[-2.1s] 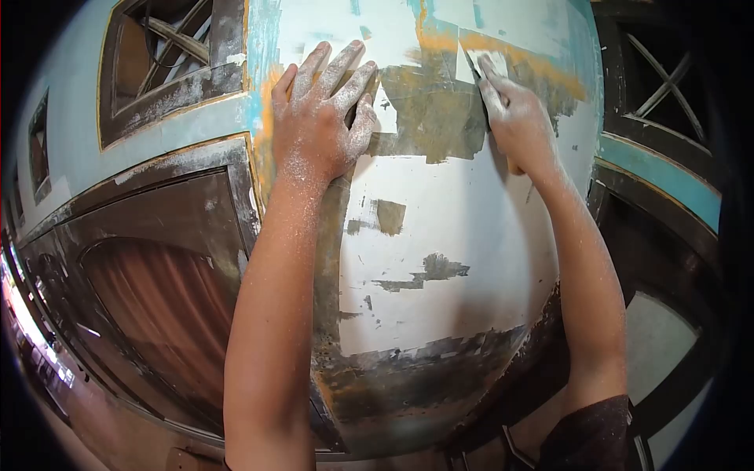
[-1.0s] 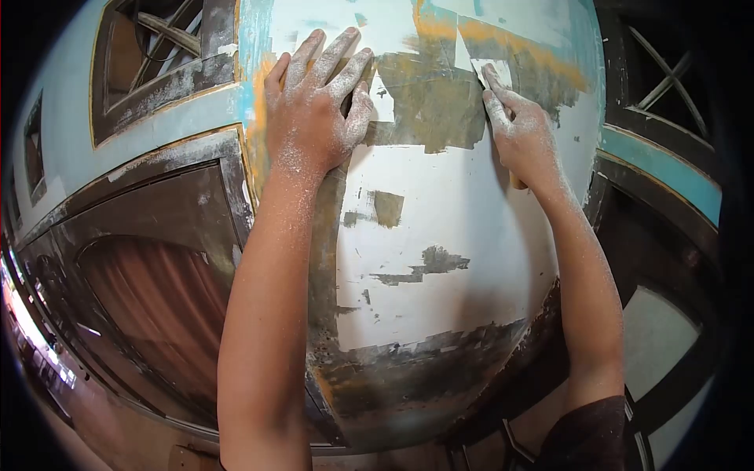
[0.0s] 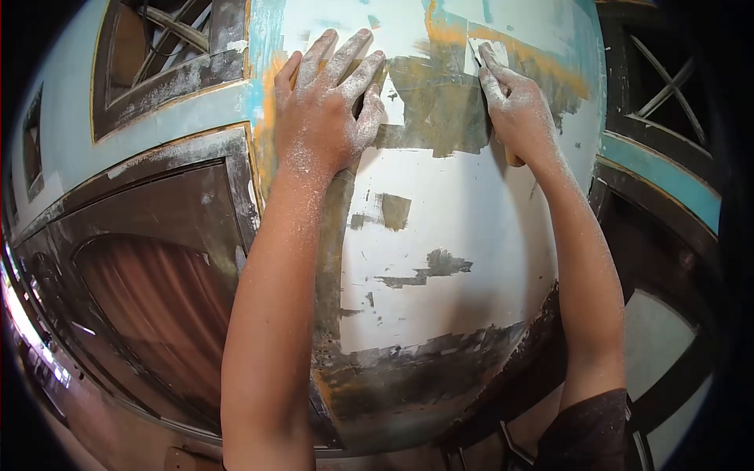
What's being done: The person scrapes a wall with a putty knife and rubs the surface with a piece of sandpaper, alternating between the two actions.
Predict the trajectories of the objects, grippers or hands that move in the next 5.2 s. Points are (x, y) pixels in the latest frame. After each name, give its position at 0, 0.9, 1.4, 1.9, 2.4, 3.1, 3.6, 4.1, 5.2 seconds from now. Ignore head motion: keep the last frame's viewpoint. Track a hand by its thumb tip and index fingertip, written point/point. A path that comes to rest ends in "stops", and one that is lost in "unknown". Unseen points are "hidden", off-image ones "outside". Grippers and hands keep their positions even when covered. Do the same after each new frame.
putty knife with yellow-brown handle: (494, 74) (506, 107) (503, 103) (501, 91) (494, 77) (504, 105) (502, 102) (500, 88) (502, 109)
right hand: (487, 76)/(482, 65) (498, 114)/(496, 92) (496, 105)/(493, 83) (493, 91)/(488, 70) (488, 75)/(486, 59) (497, 110)/(495, 87) (496, 103)/(492, 80) (491, 88)/(487, 68) (494, 114)/(491, 104)

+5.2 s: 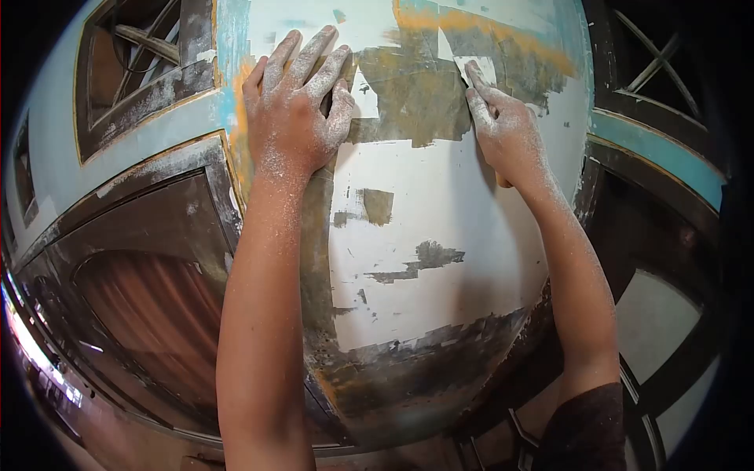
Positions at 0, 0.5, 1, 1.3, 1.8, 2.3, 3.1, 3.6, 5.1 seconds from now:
putty knife with yellow-brown handle: (482, 92) (478, 80) (474, 70) (471, 60) (483, 99) (478, 83) (475, 74) (477, 85) (476, 86)
right hand: (474, 98)/(470, 88) (472, 85)/(467, 64) (466, 70)/(461, 48) (463, 61)/(459, 52) (474, 105)/(472, 81) (469, 89)/(466, 67) (468, 76)/(464, 54) (468, 93)/(466, 69) (462, 88)/(461, 60)

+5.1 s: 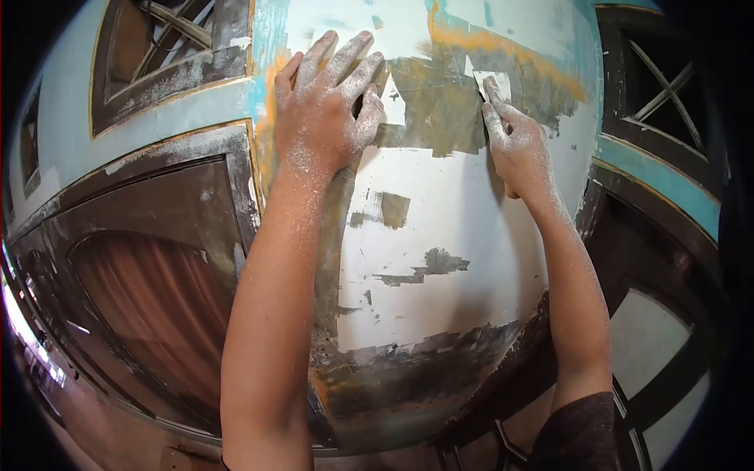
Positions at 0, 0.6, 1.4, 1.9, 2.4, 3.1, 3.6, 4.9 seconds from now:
putty knife with yellow-brown handle: (497, 105) (491, 82) (494, 98) (498, 106) (494, 100) (495, 110) (494, 99) (496, 115)
right hand: (484, 105)/(484, 78) (484, 86)/(481, 64) (485, 103)/(483, 78) (490, 114)/(490, 90) (486, 108)/(484, 85) (487, 119)/(487, 95) (486, 102)/(483, 82) (488, 121)/(486, 98)

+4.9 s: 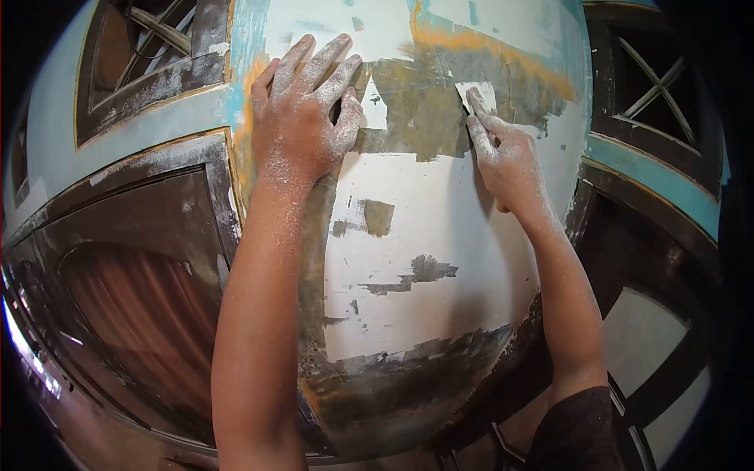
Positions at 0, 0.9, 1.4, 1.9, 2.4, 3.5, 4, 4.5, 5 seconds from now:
putty knife with yellow-brown handle: (482, 117) (475, 105) (471, 103) (454, 106) (428, 96) (304, 124) (310, 118) (250, 123) (239, 107)
left hand: (343, 96)/(356, 60) (342, 94)/(354, 58) (342, 92)/(356, 57) (359, 103)/(357, 69) (446, 181)/(449, 68) (304, 141)/(314, 85) (303, 152)/(315, 88) (260, 142)/(264, 100) (245, 143)/(257, 89)
right hand: (473, 122)/(471, 99) (468, 114)/(465, 90) (462, 109)/(456, 95) (452, 125)/(457, 88) (420, 86)/(391, 78) (443, 54)/(446, 11) (445, 55)/(448, 15) (442, 45)/(437, 10) (410, 28)/outside

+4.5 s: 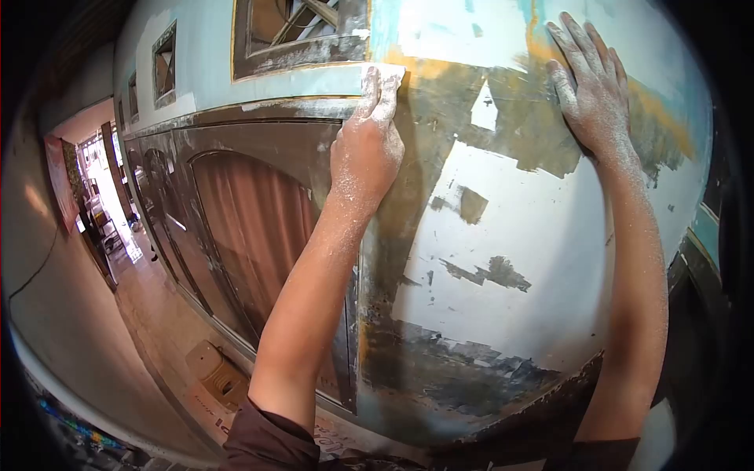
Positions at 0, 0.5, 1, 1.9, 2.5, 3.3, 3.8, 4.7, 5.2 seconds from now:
putty knife with yellow-brown handle: (379, 99) (373, 84) (376, 77) (374, 71) (374, 63) (371, 53) (372, 49) (374, 42) (375, 34)
left hand: (385, 115)/(394, 83) (375, 113)/(390, 72) (378, 100)/(392, 65) (374, 93)/(389, 56) (375, 88)/(389, 51) (372, 73)/(388, 40) (372, 72)/(387, 37) (375, 60)/(388, 39) (374, 56)/(388, 27)
right hand: (559, 61)/(553, 24) (531, 40)/(528, 0) (530, 45)/(534, 6) (531, 46)/(537, 8) stops

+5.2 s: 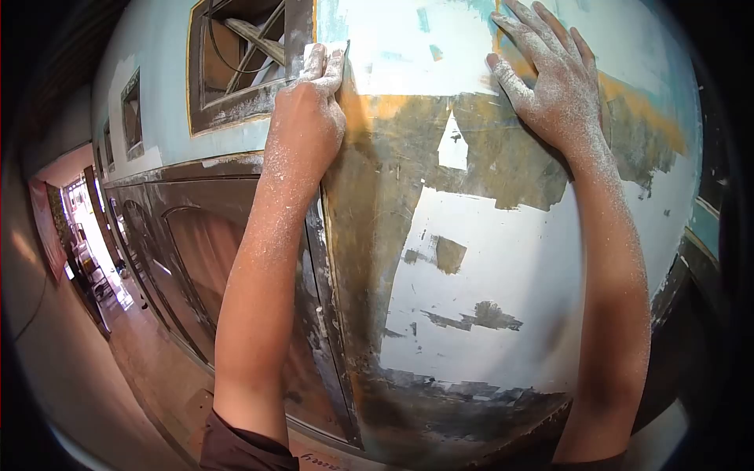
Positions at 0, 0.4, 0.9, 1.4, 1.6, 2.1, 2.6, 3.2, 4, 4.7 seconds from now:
putty knife with yellow-brown handle: (322, 74) (322, 70) (323, 59) (323, 55) (320, 60) (320, 47) (322, 51) (321, 47) (322, 43) (321, 35)
left hand: (323, 100)/(336, 63) (324, 94)/(338, 56) (323, 85)/(336, 62) (323, 80)/(335, 53) (320, 78)/(336, 39) (317, 71)/(331, 46) (318, 71)/(329, 47) (321, 63)/(332, 44) (318, 62)/(329, 45) (321, 57)/(326, 45)

